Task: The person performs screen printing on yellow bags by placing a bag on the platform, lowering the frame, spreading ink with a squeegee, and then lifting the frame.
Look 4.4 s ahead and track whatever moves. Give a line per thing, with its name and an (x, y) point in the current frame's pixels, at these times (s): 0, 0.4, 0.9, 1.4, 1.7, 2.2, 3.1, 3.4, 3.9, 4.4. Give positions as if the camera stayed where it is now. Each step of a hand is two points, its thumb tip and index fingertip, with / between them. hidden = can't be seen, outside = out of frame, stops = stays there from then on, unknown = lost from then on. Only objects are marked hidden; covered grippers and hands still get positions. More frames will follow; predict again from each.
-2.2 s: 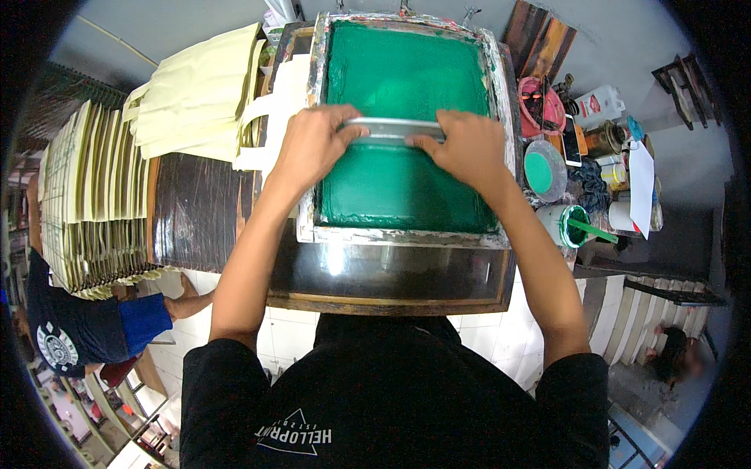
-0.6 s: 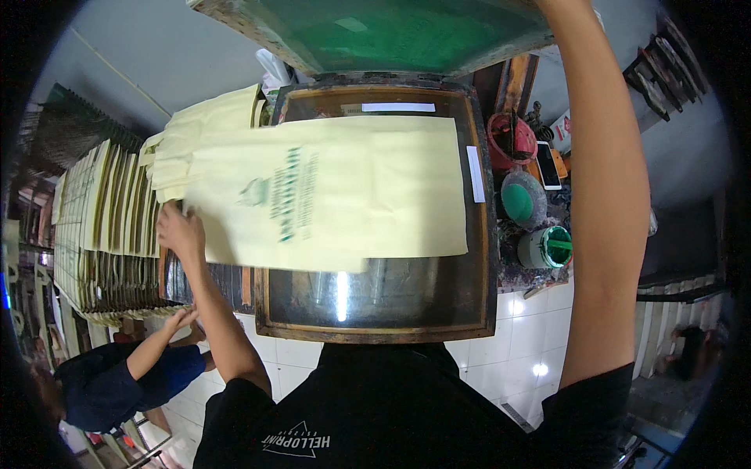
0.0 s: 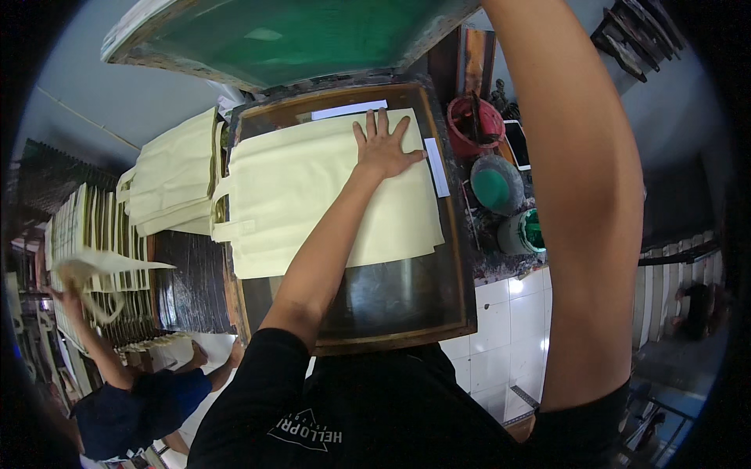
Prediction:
metal squeegee: hidden hidden hidden (332, 216) (345, 255) (320, 109) (319, 136) (321, 177) (336, 261) (277, 141)
screen printing frame with green ink: (299, 33) (297, 36) (293, 40) (332, 183) (343, 177) (341, 181) (333, 186) (333, 186) (333, 186) (295, 153)
yellow tote bag: (331, 196) (334, 195) (331, 195) (239, 213) stops
left hand: (425, 157)/(403, 120) (428, 155)/(406, 117) (428, 147)/(400, 105) (326, 286)/(338, 290) (340, 291)/(348, 294) (332, 297)/(348, 297) (293, 141)/(291, 133) (298, 183)/(294, 175) (311, 286)/(298, 257) (235, 234)/(166, 197)

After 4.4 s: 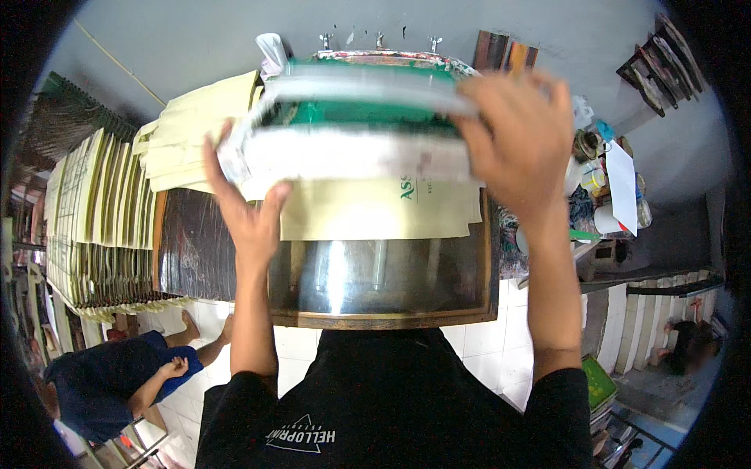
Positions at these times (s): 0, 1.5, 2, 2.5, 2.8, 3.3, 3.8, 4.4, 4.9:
metal squeegee: (375, 91) hidden hidden hidden (376, 8) (381, 193) (370, 197) (372, 64) (381, 58)
screen printing frame with green ink: (366, 115) (369, 9) (365, 10) (361, 12) (351, 77) (385, 155) stops
yellow tote bag: hidden (369, 168) (373, 168) (372, 167) (270, 164) stops
left hand: (294, 181)/(216, 134) (413, 119)/(419, 109) (464, 147)/(443, 109) (467, 144)/(441, 102) (393, 143)/(391, 124) (375, 261)/(380, 269) (373, 269)/(379, 276) (314, 273)/(322, 288) (303, 271)/(303, 284)
right hand: (465, 112)/(462, 93) outside unknown

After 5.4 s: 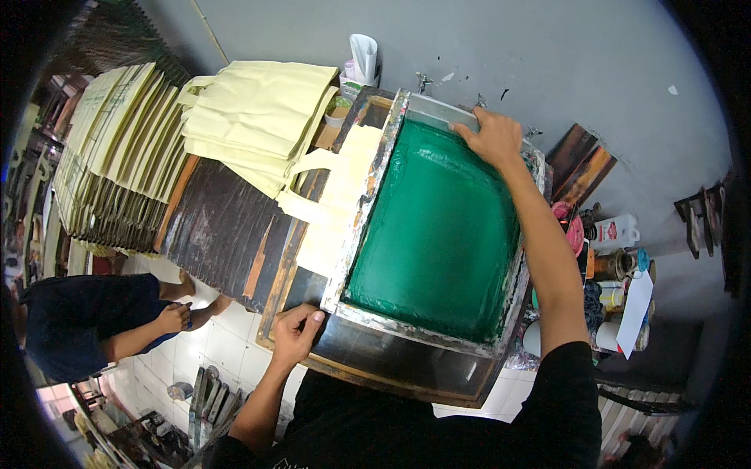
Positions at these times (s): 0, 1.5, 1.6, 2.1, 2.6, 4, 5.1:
metal squeegee: (451, 116) (460, 148) (464, 142) (475, 135) (461, 142) (419, 316) hidden
screen printing frame with green ink: (437, 223) (437, 223) (437, 223) (437, 223) (437, 223) (455, 231) (527, 89)
left hand: (319, 311)/(316, 320) (305, 307)/(310, 319) (299, 296)/(308, 311) (444, 127)/(447, 114) (437, 134)/(436, 120) (357, 320)/(315, 261) (434, 204)/(436, 180)
right hand: (454, 125)/(476, 119) (477, 161)/(486, 155) (479, 157)/(488, 153) (492, 151)/(507, 150) (474, 153)/(500, 155) (461, 331)/(472, 321) (643, 32)/(654, 46)

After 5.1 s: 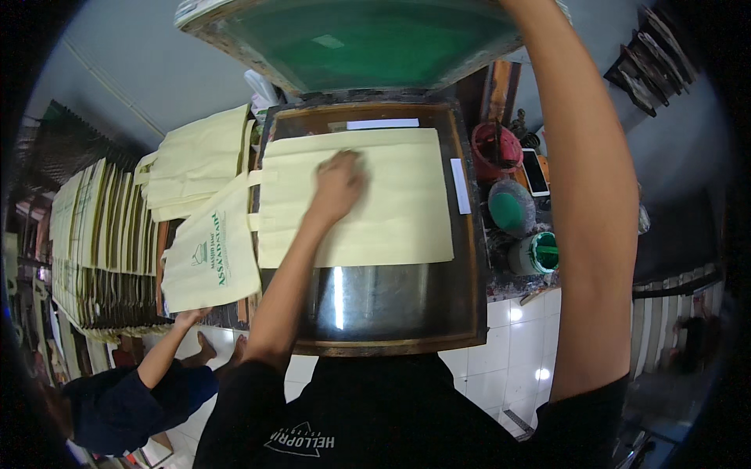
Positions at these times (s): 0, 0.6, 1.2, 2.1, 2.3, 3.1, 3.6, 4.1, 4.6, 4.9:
metal squeegee: hidden hidden hidden (361, 65) (370, 214) (359, 118) (360, 117) (360, 174) (365, 263) (365, 246)
screen printing frame with green ink: (358, 41) (369, 33) (365, 35) (347, 117) (369, 186) (372, 187) (370, 188) (370, 188) (370, 188) (368, 174)
yellow tote bag: (354, 199) (353, 205) (357, 200) (264, 201) stops
left hand: (359, 174)/(354, 154) (411, 146)/(405, 135) (452, 176)/(436, 139) (372, 190)/(376, 176) (351, 288)/(361, 295) (348, 301)/(366, 300) (339, 114)/(332, 104) (338, 175)/(330, 168) (338, 293)/(321, 252) (316, 285)/(245, 235)
right hand: outside outside outside (405, 86)/(434, 77) (402, 227)/(427, 216) (381, 120)/(394, 108) (372, 127)/(399, 113) (376, 185)/(409, 173) (395, 270)/(410, 259) (416, 252)/(420, 239)

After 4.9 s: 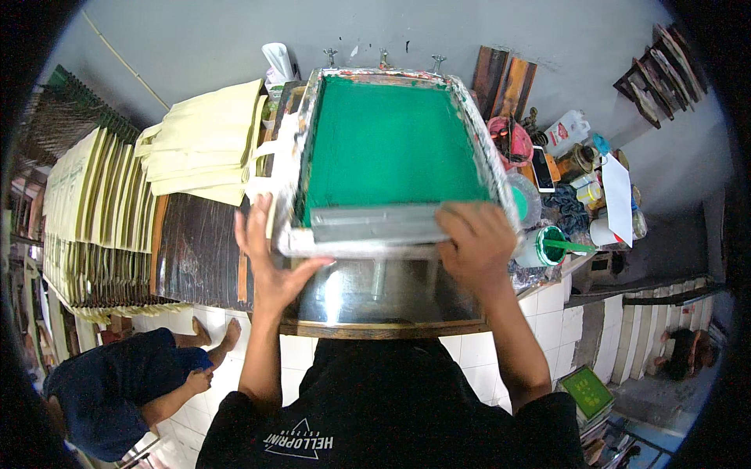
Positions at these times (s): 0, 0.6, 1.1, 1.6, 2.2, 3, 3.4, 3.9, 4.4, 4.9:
metal squeegee: (387, 222) hidden hidden hidden hidden (386, 222) (373, 183) (379, 88) (379, 115) (378, 197)
screen printing frame with green ink: (390, 152) (398, 28) (381, 27) (375, 27) (387, 46) (389, 165) (386, 170) stops
yellow tote bag: (279, 158) (365, 182) (245, 211) (245, 211) hidden hidden hidden hidden hidden hidden
yellow tote bag: hidden (385, 113) (376, 175) (383, 180) (291, 175) stops
left hand: (332, 261)/(263, 204) (265, 189)/(254, 185) (442, 168)/(427, 131) (466, 164)/(448, 127) (461, 133)/(441, 105) (376, 274)/(378, 284) (378, 279)/(380, 294) (374, 269)/(385, 268) (357, 115)/(351, 106) (348, 197)/(346, 192)
right hand: (437, 230)/(443, 217) outside outside outside outside/(471, 4) (414, 230)/(435, 224) (397, 187)/(413, 178) (391, 94)/(408, 84) (387, 126)/(416, 114) (392, 209)/(422, 196)

